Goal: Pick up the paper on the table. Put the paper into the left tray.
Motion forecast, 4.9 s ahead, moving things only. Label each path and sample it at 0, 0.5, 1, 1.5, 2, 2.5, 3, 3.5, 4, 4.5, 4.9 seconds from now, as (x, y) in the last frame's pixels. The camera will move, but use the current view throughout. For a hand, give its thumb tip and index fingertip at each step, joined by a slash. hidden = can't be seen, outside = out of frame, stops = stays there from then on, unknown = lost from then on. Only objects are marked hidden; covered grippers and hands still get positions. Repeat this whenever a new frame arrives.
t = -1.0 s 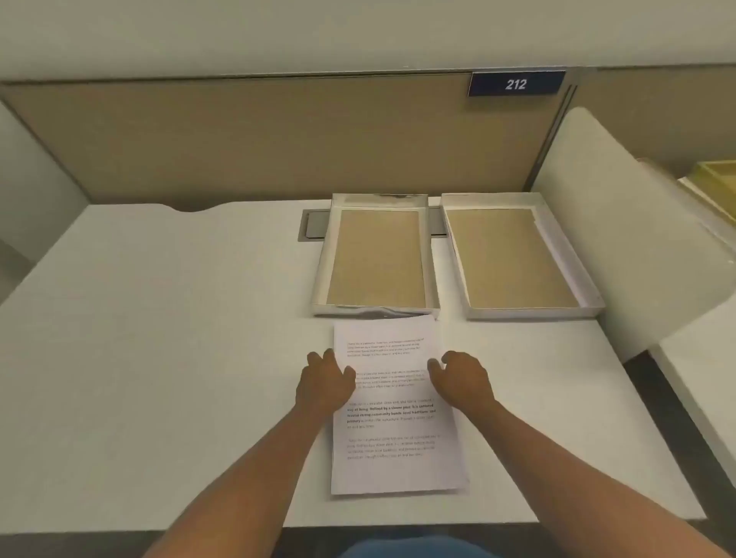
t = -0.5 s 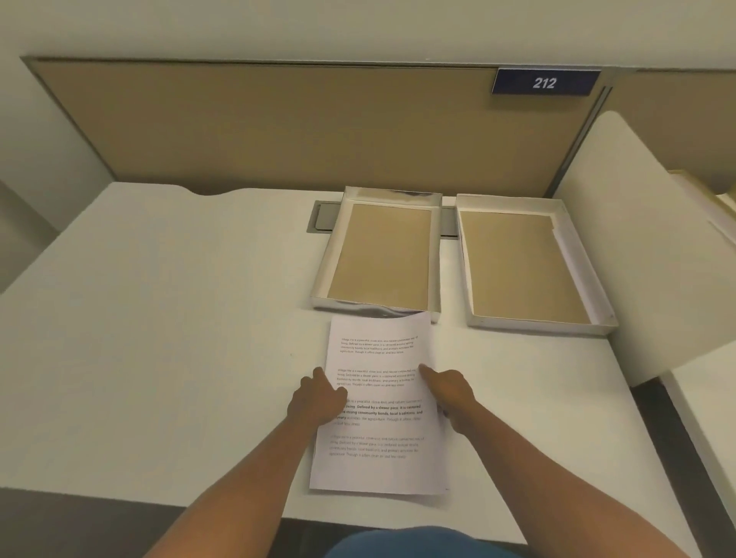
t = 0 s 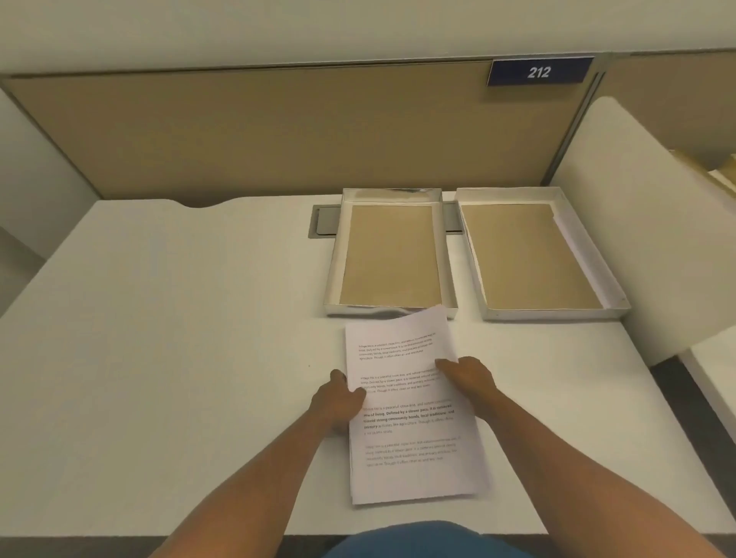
stack of printed white paper: (408, 405) (405, 391) (420, 333) (422, 338) (400, 263) (390, 259) (396, 253) (393, 256) (393, 257) (392, 256) (392, 267)
left hand: (362, 388)/(346, 383) (347, 338)/(321, 338) (382, 306)/(366, 295) (387, 354)/(381, 339) (380, 280)/(372, 277) (375, 268)/(370, 271) (382, 264)/(375, 267) (384, 267)/(356, 267) (371, 313)/(346, 270) (380, 240)/(347, 217) (365, 214)/(351, 210)
right hand: (438, 360)/(443, 372) (438, 353)/(437, 346) (462, 322)/(464, 303) (449, 364)/(457, 339) (435, 286)/(441, 282) (422, 262)/(428, 270) (429, 255)/(434, 261) (421, 270)/(442, 260) (428, 309)/(440, 262) (416, 234)/(432, 224) (418, 211)/(426, 209)

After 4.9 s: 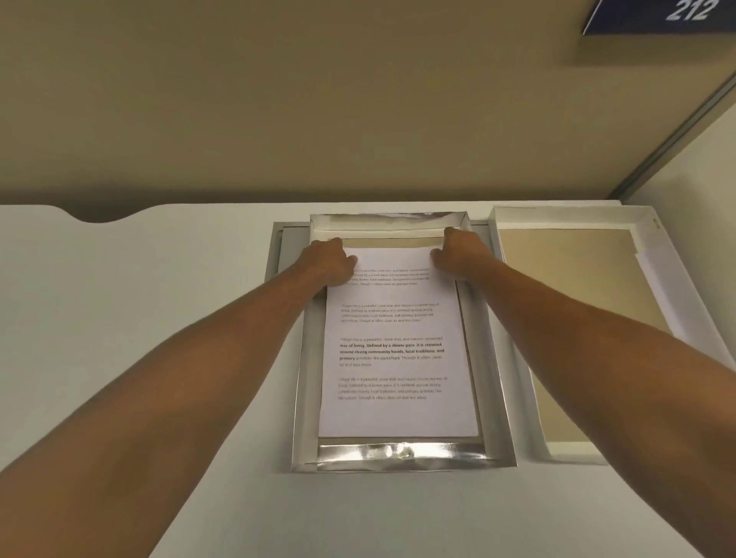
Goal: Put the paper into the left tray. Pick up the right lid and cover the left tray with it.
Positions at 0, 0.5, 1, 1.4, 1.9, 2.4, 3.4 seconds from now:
white cardboard box lid with floral patches: (604, 308) (604, 308) (604, 308) (622, 330) (605, 253) (452, 243) (393, 299)
left hand: (353, 253)/(333, 238) (349, 259)/(334, 248) (360, 264)/(336, 246) (385, 302)/(358, 280) (407, 321)/(390, 301) (294, 343)/(347, 347) (284, 340)/(298, 368)
right hand: (437, 250)/(449, 241) (435, 249)/(443, 246) (508, 298)/(515, 290) (557, 387)/(554, 392) (678, 330)/(673, 294) (691, 324)/(618, 298) (482, 354)/(497, 339)

